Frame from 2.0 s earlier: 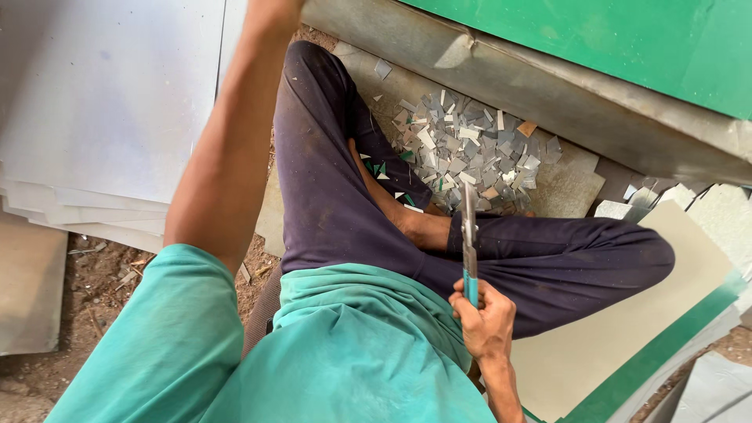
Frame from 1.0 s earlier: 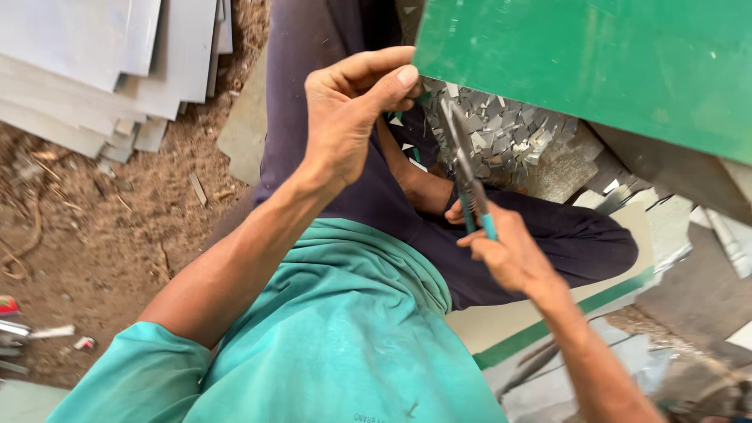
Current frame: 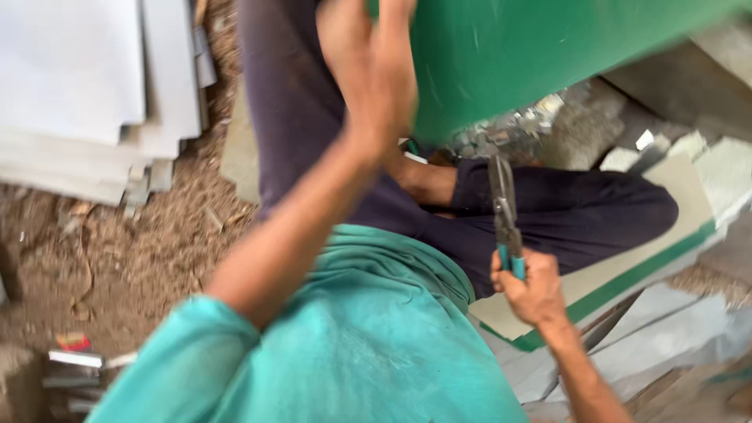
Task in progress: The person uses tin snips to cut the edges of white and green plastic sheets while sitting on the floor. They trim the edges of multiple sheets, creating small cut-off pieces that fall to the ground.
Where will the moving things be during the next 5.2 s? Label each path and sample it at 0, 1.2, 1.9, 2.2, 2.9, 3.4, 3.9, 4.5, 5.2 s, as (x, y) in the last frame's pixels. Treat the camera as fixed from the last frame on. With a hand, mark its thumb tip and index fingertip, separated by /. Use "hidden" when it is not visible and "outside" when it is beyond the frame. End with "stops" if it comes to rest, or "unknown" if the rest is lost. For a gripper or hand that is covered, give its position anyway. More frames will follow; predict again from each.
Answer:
tin snips with teal handles: (505, 219) (493, 195) (511, 210) (476, 217) (455, 159) (468, 185) (506, 220) (520, 219) (502, 226)
green plastic sheet: (541, 49) hidden (376, 76) (521, 131) (516, 64) (500, 77) (415, 38) (422, 50) (468, 85)
right hand: (498, 268)/(490, 267) (498, 252)/(492, 244) (474, 263)/(464, 251) (457, 274)/(443, 248) (475, 240)/(444, 195) (481, 245)/(476, 240) (461, 262)/(460, 224) (481, 256)/(479, 247) (473, 276)/(468, 269)

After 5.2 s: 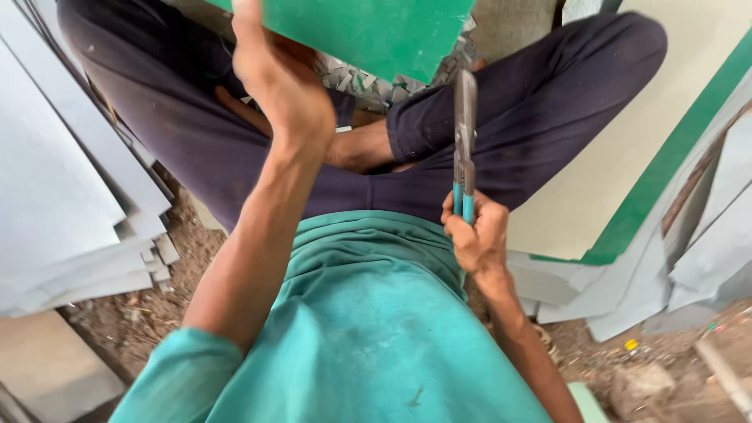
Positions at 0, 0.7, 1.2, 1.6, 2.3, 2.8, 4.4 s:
tin snips with teal handles: (464, 150) (343, 128) (337, 113) (353, 111) (414, 124) (406, 130) (363, 151)
green plastic sheet: (364, 29) outside outside outside (275, 70) (273, 64) (224, 55)
left hand: (435, 62)/(435, 36) (240, 60)/(251, 53) (244, 54)/(252, 59) (241, 27)/(257, 57) (367, 65)/(385, 60) (348, 43)/(345, 68) (177, 71)/(176, 81)
right hand: (458, 217)/(451, 213) (365, 204)/(348, 186) (355, 196)/(346, 178) (372, 184)/(372, 186) (401, 203)/(387, 169) (420, 172)/(421, 168) (396, 215)/(375, 185)

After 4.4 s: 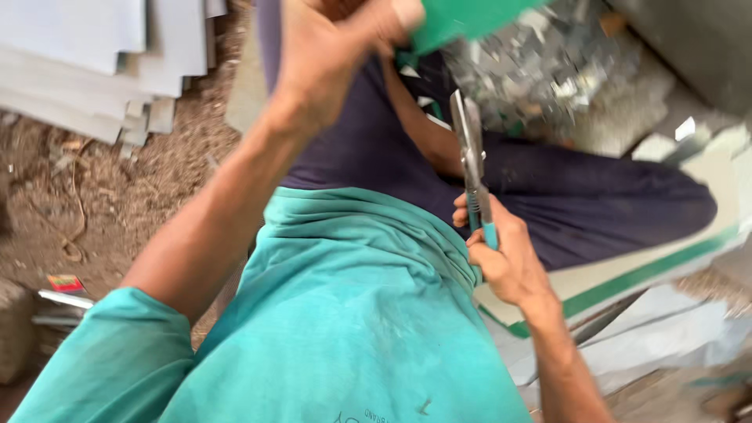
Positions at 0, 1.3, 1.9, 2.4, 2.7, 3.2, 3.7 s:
tin snips with teal handles: (472, 170) (501, 210) (485, 209) (470, 165) (479, 188) (492, 185) (509, 207)
green plastic sheet: (470, 18) (558, 59) (559, 53) (626, 106) (643, 111) (693, 262) (656, 299)
left hand: outside/(399, 3) (528, 136)/(518, 107) outside (465, 92)/(451, 69) (482, 98)/(486, 58) (619, 296)/(629, 276) outside
right hand: (475, 247)/(460, 204) (490, 267)/(480, 244) (481, 269)/(473, 249) (462, 242)/(448, 205) (473, 253)/(468, 247) (462, 255)/(463, 246) (477, 262)/(470, 257)

